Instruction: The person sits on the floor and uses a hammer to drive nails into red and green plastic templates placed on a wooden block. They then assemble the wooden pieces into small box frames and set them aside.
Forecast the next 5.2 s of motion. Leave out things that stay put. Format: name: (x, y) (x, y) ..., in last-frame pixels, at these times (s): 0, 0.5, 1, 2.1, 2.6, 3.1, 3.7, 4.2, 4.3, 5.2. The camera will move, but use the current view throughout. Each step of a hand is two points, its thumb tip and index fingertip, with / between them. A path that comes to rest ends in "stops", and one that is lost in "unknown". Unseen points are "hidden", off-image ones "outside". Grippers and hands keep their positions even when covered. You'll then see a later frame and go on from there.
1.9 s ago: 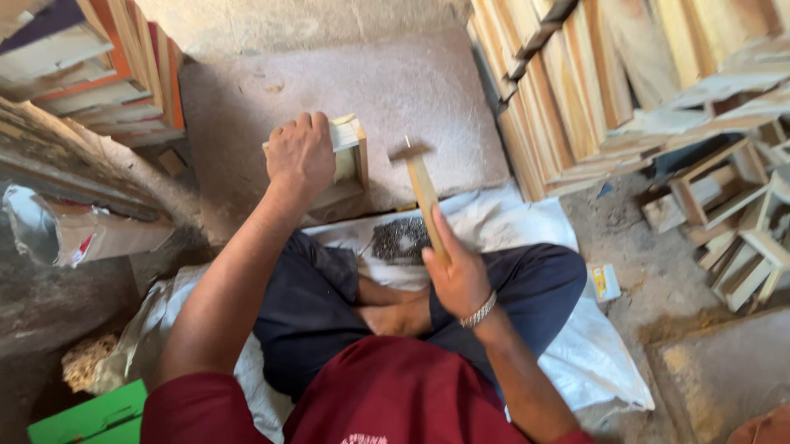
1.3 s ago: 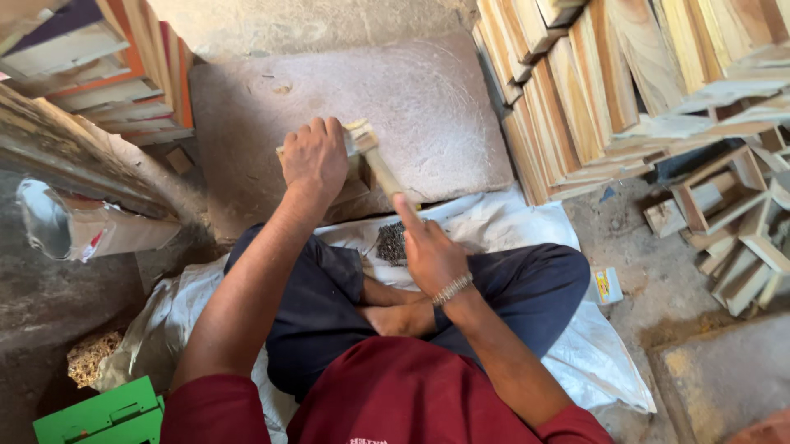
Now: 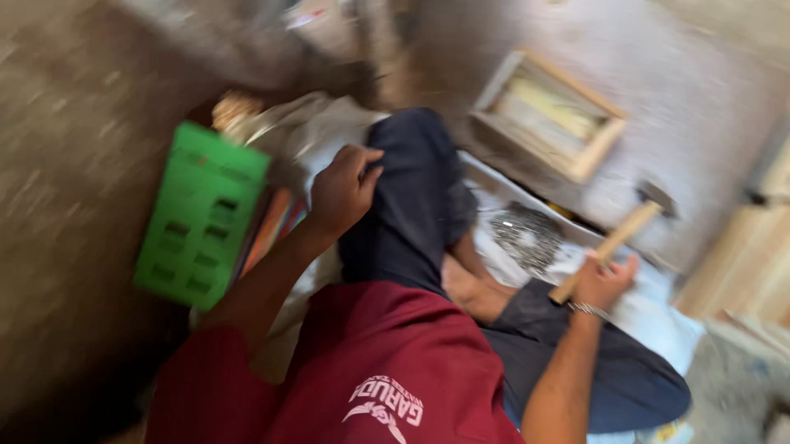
hammer with wooden handle: (616, 238) (618, 241) (603, 225) (627, 240) (627, 240) (627, 240) (627, 240) (627, 240) (627, 240) (601, 253)
green plastic template with cutouts: (197, 222) (200, 199) (445, 119) (572, 104) (560, 105) (560, 108) (556, 109) (553, 113) (553, 116) (523, 125)
left hand: (376, 167)/(370, 161) (248, 219)/(228, 213) (413, 194)/(401, 178) (504, 80)/(506, 74) (517, 54)/(516, 48) (523, 50)/(527, 45) (521, 49)/(527, 48) (524, 51)/(523, 55) (525, 52)/(527, 50) (497, 166)/(501, 160)
right hand: (589, 253)/(636, 255) (595, 249)/(631, 250) (575, 239)/(612, 234) (565, 179)/(600, 154) (567, 177)/(584, 154) (569, 178)/(585, 155) (562, 175)/(584, 156) (556, 176)/(580, 160) (557, 177)/(580, 161) (571, 263)/(628, 249)

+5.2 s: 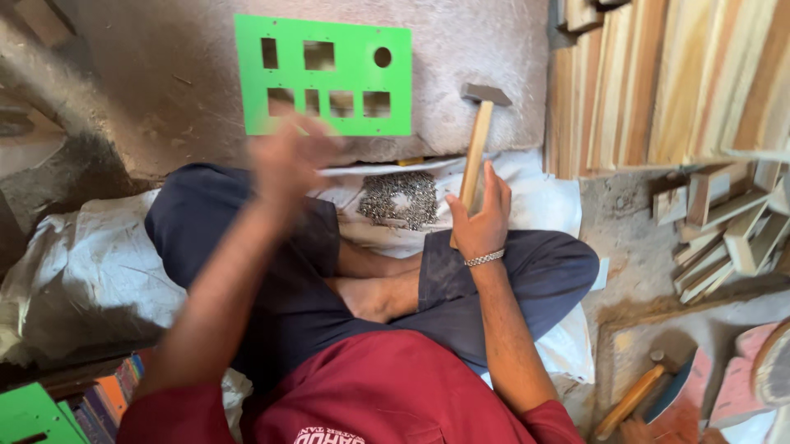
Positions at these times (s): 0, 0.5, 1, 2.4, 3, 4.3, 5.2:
hammer with wooden handle: (474, 160) (463, 150) (461, 152) (472, 152) (480, 156) (434, 96) (436, 95)
left hand: (315, 146)/(315, 139) (386, 211)/(383, 209) (401, 207)/(403, 202) (395, 14)/(402, 6) (400, 21)/(403, 14) (397, 27)/outside (396, 27)/outside
right hand: (447, 197)/(488, 161) (451, 190)/(481, 167) (450, 189)/(479, 166) (460, 181)/(482, 155) (477, 171)/(489, 143) (437, 136)/(456, 89) (438, 137)/(456, 90)

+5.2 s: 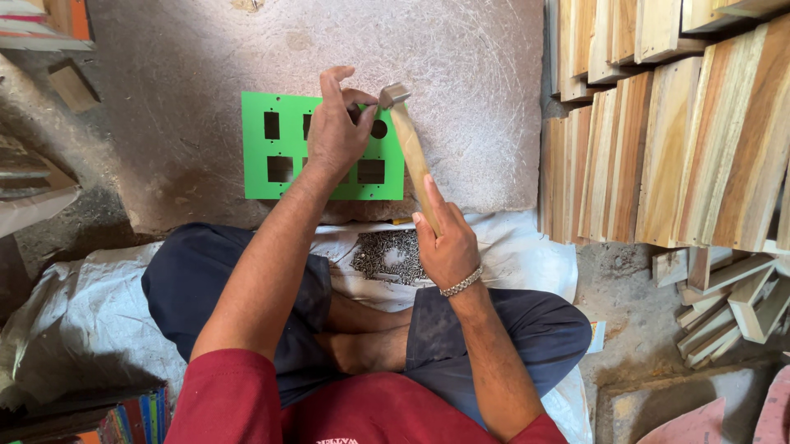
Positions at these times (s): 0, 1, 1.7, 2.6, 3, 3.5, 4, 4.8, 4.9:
hammer with wooden handle: (417, 166) (407, 175) (446, 205) (457, 215) (460, 215) (462, 213) (463, 213) (463, 210) (452, 206)
left hand: (373, 110)/(349, 73) (353, 101)/(350, 81) (357, 107)/(349, 91) (375, 267)/(379, 267) (382, 257)/(385, 253) (306, 209)/(308, 203) (272, 128)/(271, 119) (280, 88)/(280, 81) (281, 87)/(280, 81)
right hand: (418, 217)/(432, 176) (417, 215)/(430, 183) (434, 249)/(461, 213) (447, 238)/(455, 213) (451, 238)/(461, 212) (451, 235)/(462, 209) (454, 234)/(464, 207) (447, 243)/(470, 207) (433, 250)/(460, 211)

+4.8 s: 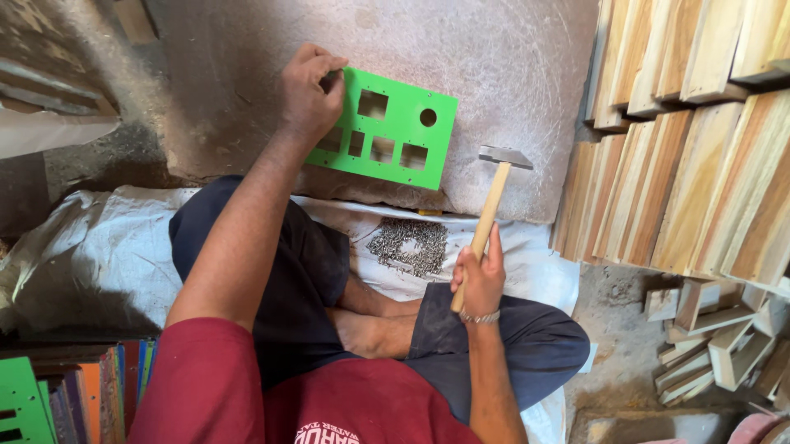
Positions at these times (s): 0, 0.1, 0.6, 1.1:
hammer with wooden handle: (485, 224) (477, 218) (389, 145) (381, 130)
left hand: (341, 73)/(343, 65) (342, 73)/(343, 66) (338, 75)/(326, 34) (334, 74)/(305, 23)
right hand: (465, 253)/(492, 223) (451, 257)/(483, 224) (389, 193)/(403, 152) (382, 181)/(391, 138)

